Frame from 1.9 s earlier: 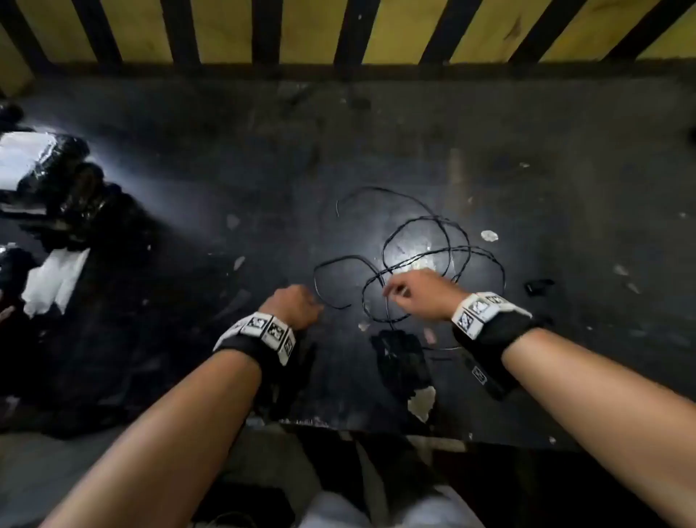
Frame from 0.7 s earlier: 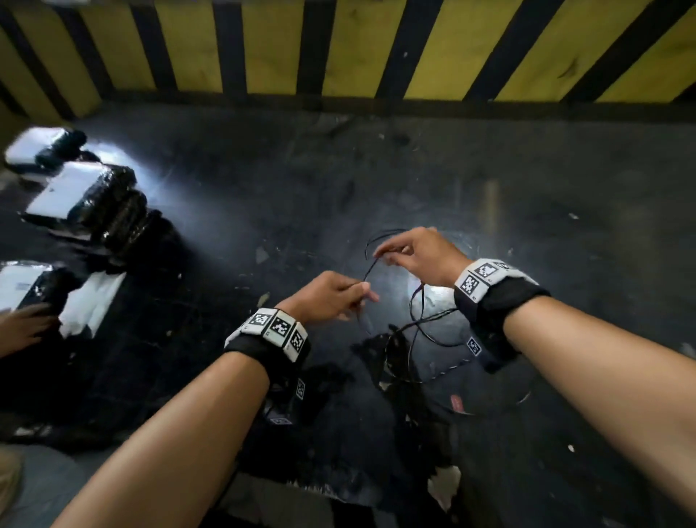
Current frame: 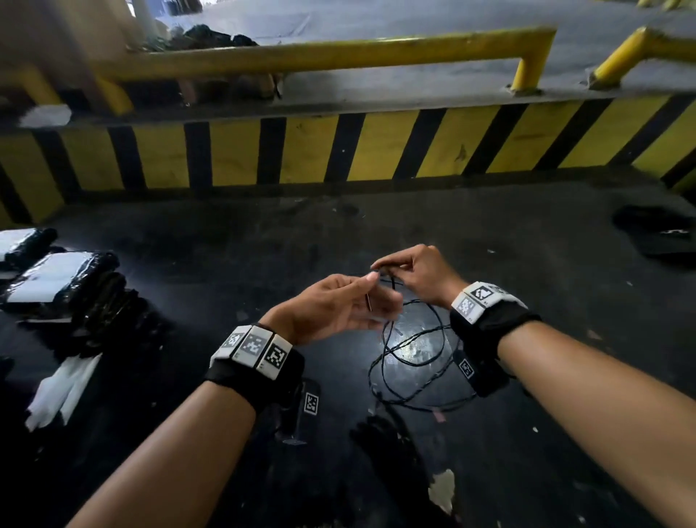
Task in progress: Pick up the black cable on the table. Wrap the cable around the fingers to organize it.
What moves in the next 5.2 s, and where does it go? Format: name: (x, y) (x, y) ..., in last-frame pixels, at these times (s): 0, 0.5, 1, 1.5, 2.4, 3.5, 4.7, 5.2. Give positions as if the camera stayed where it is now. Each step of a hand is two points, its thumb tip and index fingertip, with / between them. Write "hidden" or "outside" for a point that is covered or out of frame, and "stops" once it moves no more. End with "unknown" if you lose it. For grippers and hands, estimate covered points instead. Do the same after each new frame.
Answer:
black cable: (413, 351) (426, 326) (418, 343) (416, 341) (410, 307) (426, 345) (425, 320) (415, 320)
left hand: (375, 277)/(398, 301) (346, 255)/(369, 254) (366, 295)/(388, 301) (377, 290)/(408, 295) (363, 247)/(380, 243) (394, 264)/(426, 260) (386, 275)/(399, 276) (376, 276)/(402, 280)
right hand: (382, 273)/(373, 268) (360, 348)/(358, 357) (376, 252)/(374, 253) (376, 234)/(373, 235) (383, 343)/(380, 351) (395, 277)/(387, 276) (389, 256)/(377, 255) (366, 244)/(358, 245)

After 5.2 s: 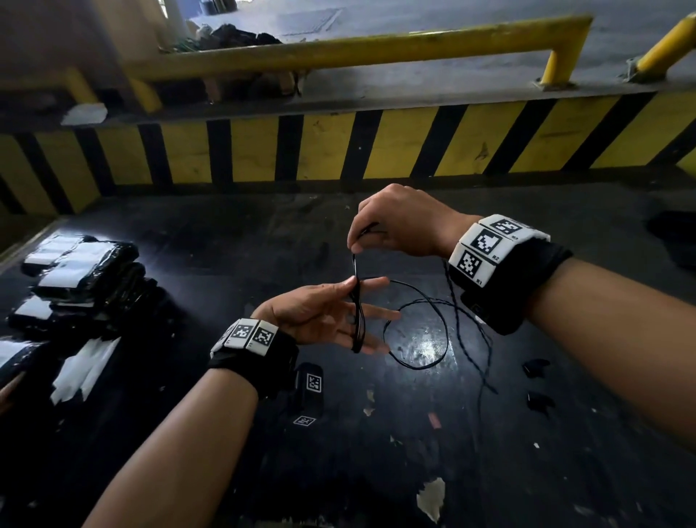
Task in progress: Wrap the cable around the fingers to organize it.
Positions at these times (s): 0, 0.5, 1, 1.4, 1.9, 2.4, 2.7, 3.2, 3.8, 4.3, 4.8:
black cable: (402, 324) (368, 313) (348, 289) (339, 302) (355, 323) (357, 312) (351, 285) (345, 291) (364, 318) (368, 325) (366, 328)
left hand: (361, 279)/(390, 283) (351, 251)/(388, 250) (333, 234)/(364, 232) (344, 266)/(362, 267) (361, 296)/(383, 301) (355, 269)/(391, 270) (347, 239)/(383, 236) (343, 252)/(363, 249) (370, 289)/(388, 291) (373, 293)/(404, 300) (373, 290)/(405, 295)
right hand: (354, 245)/(347, 246) (368, 298)/(358, 299) (358, 346)/(350, 346) (361, 317)/(357, 321) (353, 231)/(346, 239) (372, 290)/(361, 288) (365, 349)/(358, 348) (361, 344)/(369, 349) (367, 261)/(358, 274) (359, 248)/(354, 245) (357, 250)/(355, 250)

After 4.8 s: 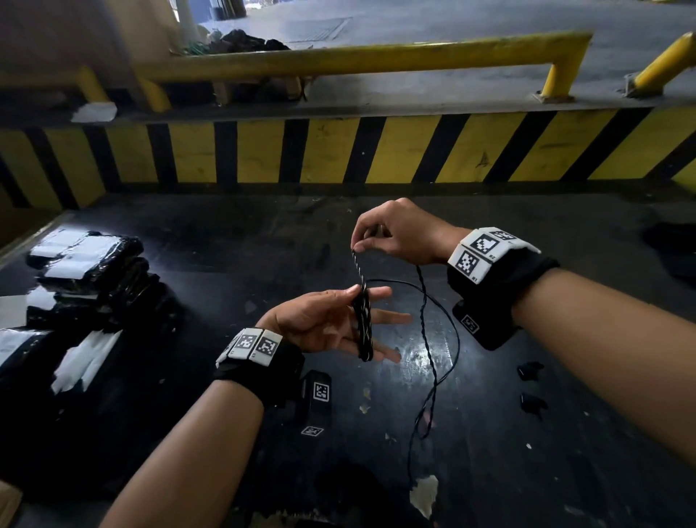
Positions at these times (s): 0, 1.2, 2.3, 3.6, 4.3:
black cable: (364, 321) (344, 320) (344, 299) (345, 322) (333, 282)
left hand: (372, 283)/(402, 290) (349, 290)/(363, 297) (342, 262)/(376, 267) (351, 296)/(373, 304) (329, 245)/(359, 250)
right hand: (358, 247)/(356, 247) (360, 292)/(352, 293) (367, 287)/(355, 289) (332, 240)/(331, 246) (346, 296)/(339, 301)

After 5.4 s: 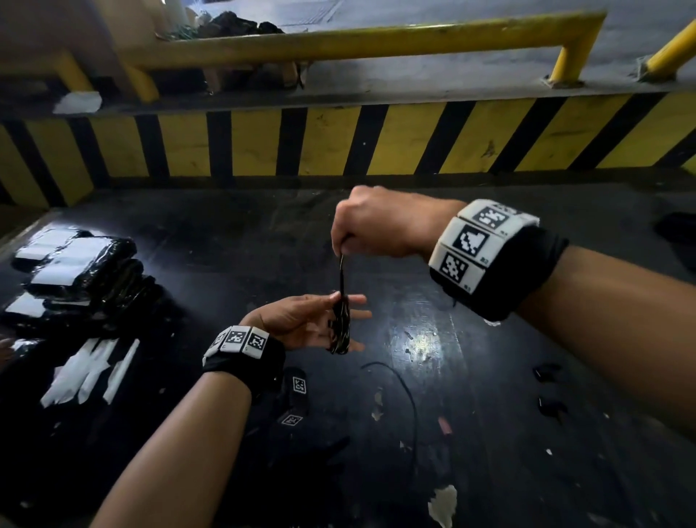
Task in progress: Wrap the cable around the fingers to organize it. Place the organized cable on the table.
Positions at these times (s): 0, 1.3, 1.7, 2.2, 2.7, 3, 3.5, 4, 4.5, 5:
black cable: (340, 322) (344, 272) (347, 309) (358, 358) (368, 345) (359, 311) (335, 297) (351, 337) (356, 343) (364, 345)
left hand: (345, 292)/(365, 299) (336, 238)/(363, 235) (351, 280)/(365, 286) (365, 329)/(378, 332) (371, 311)/(401, 315) (363, 280)/(397, 275) (329, 264)/(351, 261) (348, 304)/(370, 311) (352, 308)/(370, 328) (367, 304)/(361, 326)
right hand: (342, 242)/(335, 251) (366, 343)/(359, 347) (374, 322)/(360, 332) (359, 288)/(366, 287) (370, 266)/(370, 265) (385, 324)/(381, 333) (358, 366)/(374, 372) (362, 303)/(365, 314) (365, 312)/(363, 303) (372, 320)/(387, 325)

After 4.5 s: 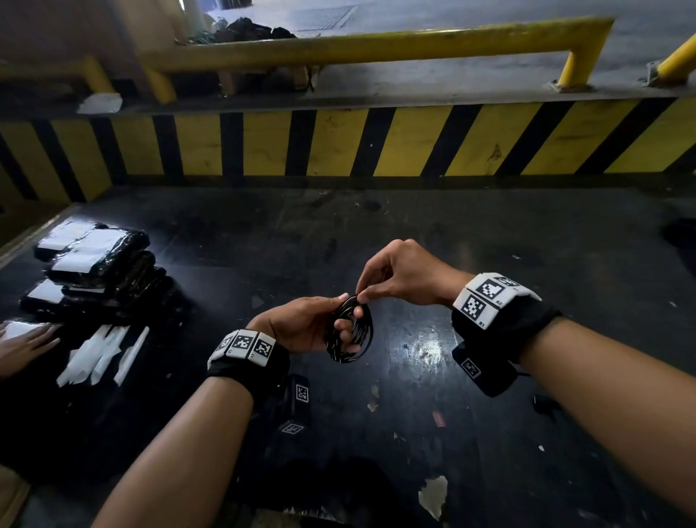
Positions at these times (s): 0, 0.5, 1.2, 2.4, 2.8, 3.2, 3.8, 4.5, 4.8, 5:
black cable: (349, 330) (358, 332) (412, 352) (525, 398) (514, 386) (509, 383) (501, 396) (490, 388) stops
small black strap: (545, 405) (545, 405) (545, 405) (545, 405) (545, 405) (541, 400) (525, 389) (514, 372) hidden hidden
left hand: (347, 297)/(363, 316) (362, 295)/(355, 315) (412, 312)/(410, 336) (539, 364)/(520, 381) (526, 356)/(510, 368) (518, 355)/(505, 367) (505, 367)/(495, 377) (495, 357)/(485, 371) stops
right hand: (359, 300)/(358, 292) (365, 307)/(381, 314) (423, 337)/(435, 337) (538, 397)/(555, 397) (571, 372)/(565, 377) (543, 403)/(545, 397) (514, 385)/(513, 383) (518, 352)/(500, 366) (506, 370)/(503, 369) (506, 375)/(507, 372)

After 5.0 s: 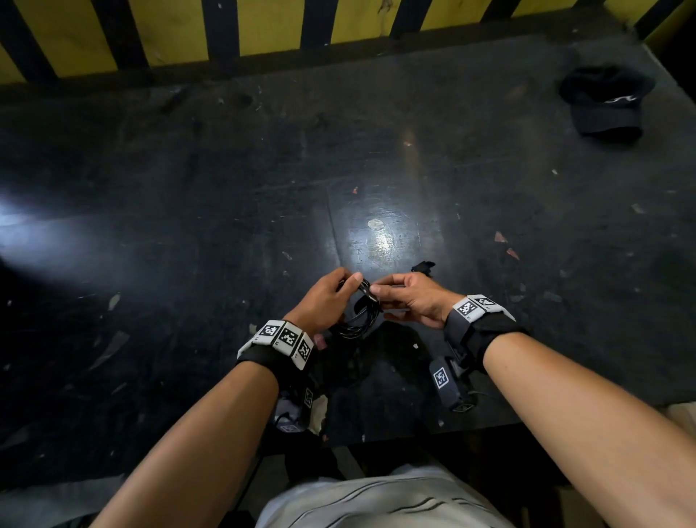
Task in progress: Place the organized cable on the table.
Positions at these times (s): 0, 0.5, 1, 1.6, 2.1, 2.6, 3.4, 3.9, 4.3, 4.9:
black cable: (358, 309) (366, 314) (376, 312) (424, 316) (468, 299) (457, 292) (389, 286) (372, 296) stops
small black strap: (423, 268) (423, 268) (423, 268) (423, 268) (423, 270) (409, 263) (358, 279) (354, 310) (352, 312) (358, 311)
left hand: (361, 272)/(354, 290) (374, 277)/(367, 292) (379, 275)/(369, 294) (418, 297)/(415, 305) (428, 279)/(416, 263) (404, 266)/(411, 271) (356, 290)/(360, 287) (351, 312)/(352, 305) (344, 308)/(349, 302) (338, 310)/(346, 300)
right hand: (371, 291)/(372, 288) (380, 299)/(387, 295) (381, 301)/(394, 287) (434, 309)/(431, 295) (477, 292)/(480, 279) (465, 285)/(464, 268) (398, 275)/(394, 259) (381, 285)/(372, 270) stops

